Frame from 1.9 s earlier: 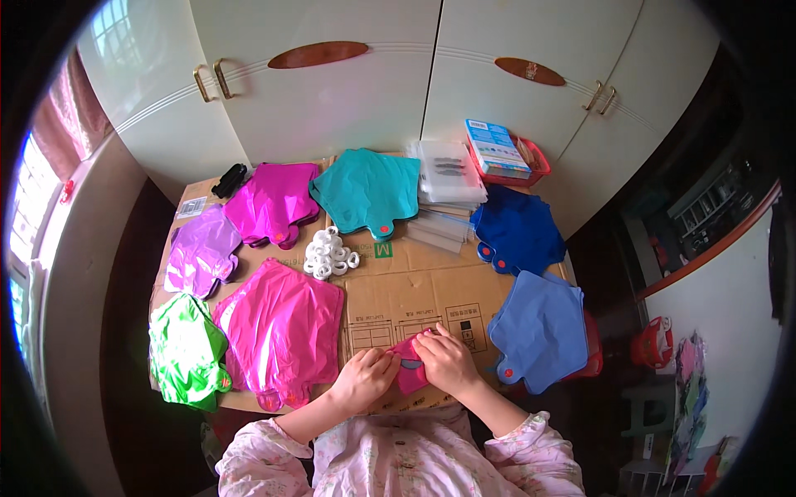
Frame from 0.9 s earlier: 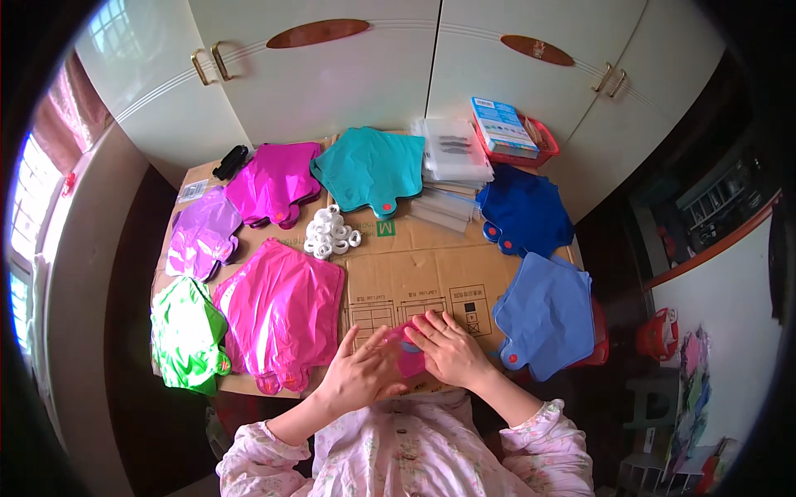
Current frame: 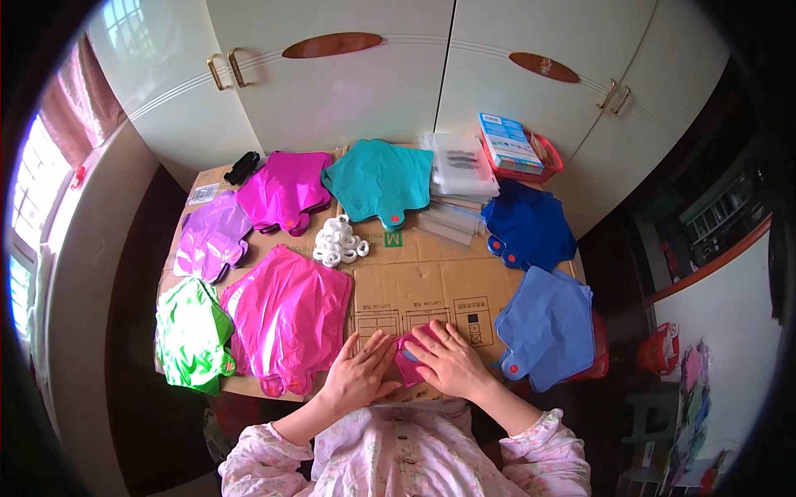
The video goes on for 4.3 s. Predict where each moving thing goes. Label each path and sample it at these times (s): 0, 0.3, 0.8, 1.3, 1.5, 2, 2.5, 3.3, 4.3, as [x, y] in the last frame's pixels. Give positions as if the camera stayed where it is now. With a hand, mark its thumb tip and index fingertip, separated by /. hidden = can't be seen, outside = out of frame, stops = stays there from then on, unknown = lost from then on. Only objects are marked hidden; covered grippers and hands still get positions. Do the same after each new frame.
folded pink foil balloon: [415, 355] [415, 354] [413, 355] [414, 368] [421, 382] [417, 318] [406, 335] [416, 333] [416, 331]
left hand: [399, 384]/[394, 343] [396, 376]/[386, 333] [391, 388]/[382, 347] [427, 248]/[429, 242] [430, 254]/[429, 252] [373, 365]/[381, 356] [399, 395]/[391, 355] [406, 401]/[416, 362] [404, 402]/[416, 363]
right hand: [419, 369]/[409, 343] [419, 369]/[410, 343] [417, 371]/[408, 342] [413, 405]/[413, 359] [425, 397]/[423, 371] [420, 310]/[419, 303] [407, 328]/[406, 313] [424, 335]/[405, 306] [435, 357]/[407, 319]

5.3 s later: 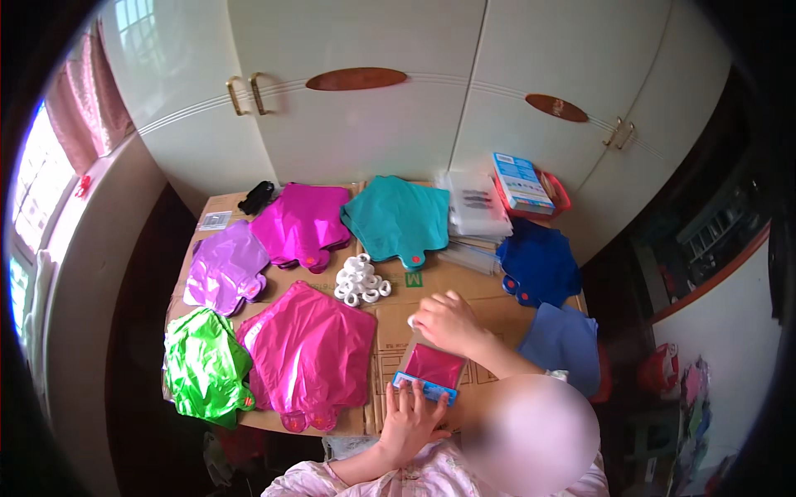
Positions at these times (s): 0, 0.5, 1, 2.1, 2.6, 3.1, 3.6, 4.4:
small white ribbon coil: [413, 322] [437, 333] [438, 356] hidden hidden hidden hidden hidden
left hand: [446, 433]/[449, 393] [443, 432]/[447, 394] [443, 432]/[447, 394] [444, 431]/[446, 394] [442, 422]/[448, 393] [426, 408]/[444, 392] [430, 401]/[443, 388] [431, 402]/[445, 391]
right hand: [419, 325]/[420, 322] [437, 341]/[446, 321] [435, 362]/[435, 352] [429, 369]/[429, 365] [430, 363]/[430, 348] [397, 344]/[384, 318] [407, 332]/[403, 308] [480, 227]/[479, 227]

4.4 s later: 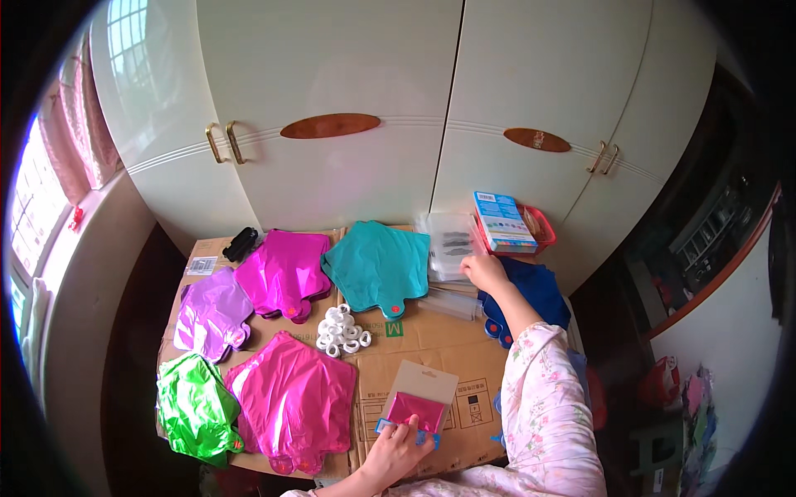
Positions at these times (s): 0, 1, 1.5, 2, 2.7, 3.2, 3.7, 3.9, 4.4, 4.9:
folded pink foil balloon: [415, 413] [416, 411] [417, 411] [400, 416] [402, 410] [419, 413] [420, 400] [420, 390] [433, 394] [425, 386]
backing card with blue barcode strip: [418, 400] [419, 399] [419, 400] [403, 403] [403, 399] [421, 402] [422, 390] [425, 381] [436, 386] [425, 373]
clear plastic bag: [451, 246] [452, 241] [453, 243] [461, 342] [457, 347] [449, 353] [445, 360] [434, 362] [438, 374] [427, 363]
left hand: [415, 446]/[429, 436] [418, 441]/[428, 432] [419, 441]/[430, 432] [400, 445]/[410, 432] [405, 445]/[416, 428] [419, 447]/[431, 435] [420, 430]/[432, 422] [424, 421]/[436, 414] [424, 429]/[443, 416] [420, 427]/[437, 411]
right hand: [463, 269]/[462, 268] [459, 258]/[469, 265] [466, 256]/[470, 258] [439, 368]/[447, 362] [447, 366]/[446, 362] [430, 364]/[431, 364] [424, 376]/[429, 376] [423, 375]/[428, 374] [477, 396]/[450, 387] [448, 410]/[438, 407]

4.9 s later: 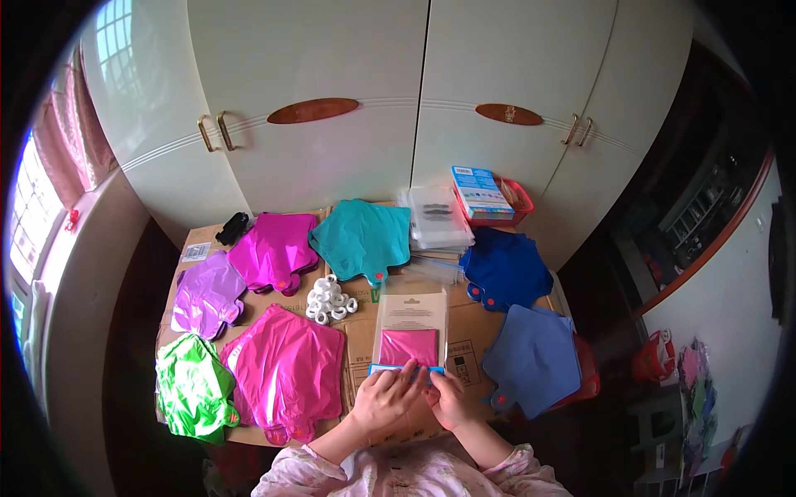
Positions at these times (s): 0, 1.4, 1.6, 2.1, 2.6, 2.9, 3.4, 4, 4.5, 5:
left hand: [407, 389]/[422, 370] [365, 371]/[378, 377] [368, 368]/[378, 377] [370, 370]/[373, 374] [382, 375]/[372, 370] [382, 375]/[372, 370] [366, 370]/[372, 370] [383, 372]/[375, 370] [374, 372]/[379, 370] [378, 377]/[375, 382]
right hand: [435, 372]/[425, 369] [428, 376]/[419, 373] stops

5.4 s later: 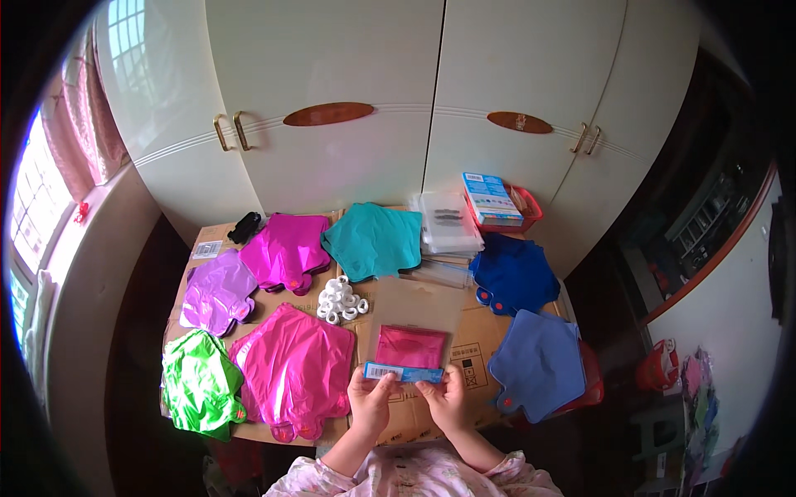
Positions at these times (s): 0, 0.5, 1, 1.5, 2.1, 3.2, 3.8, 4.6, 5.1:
backing card with blue barcode strip: [412, 334] [406, 341] [400, 347] stops
clear plastic bag: [414, 327] [406, 339] [400, 346] stops
left hand: [391, 375]/[381, 370] [392, 377]/[378, 366] [400, 390]/[402, 378] [402, 388]/[402, 384] [403, 388]/[401, 383] [401, 391]/[402, 384] [401, 394]/[403, 387] [420, 403]/[422, 394] [429, 393]/[428, 389]
right hand: [423, 376]/[429, 370] [425, 379]/[428, 368] [426, 373]/[429, 369] [455, 283]/[456, 280] [454, 280]/[456, 277] [435, 399]/[439, 394] [441, 394]/[438, 376] [443, 379]/[430, 372] [449, 380]/[431, 371]

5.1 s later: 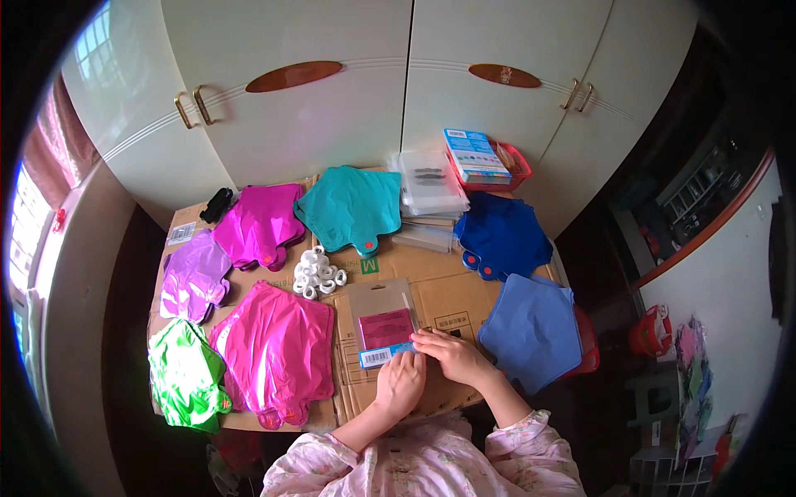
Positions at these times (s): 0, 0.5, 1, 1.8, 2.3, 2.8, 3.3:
folded pink foil balloon: [386, 329] [385, 329] [386, 329] [385, 329] [391, 332] [418, 342] [620, 314]
backing card with blue barcode strip: [384, 323] [384, 323] [384, 323] [384, 323] [391, 319] [421, 329] [620, 305]
clear plastic bag: [384, 322] [384, 322] [384, 322] [384, 322] [391, 316] [421, 327] [620, 304]
left hand: [417, 367]/[416, 363] [402, 381]/[400, 374] [356, 392]/[359, 371] [362, 356]/[353, 353] [376, 359]/[363, 350] [384, 361]/[389, 353] [408, 364]/[420, 367]
right hand: [438, 352]/[417, 344] [426, 362]/[416, 347] [420, 363]/[421, 349] [415, 352]/[419, 332] [415, 359]/[412, 344] [447, 369]/[440, 372] [614, 348]/[615, 339]

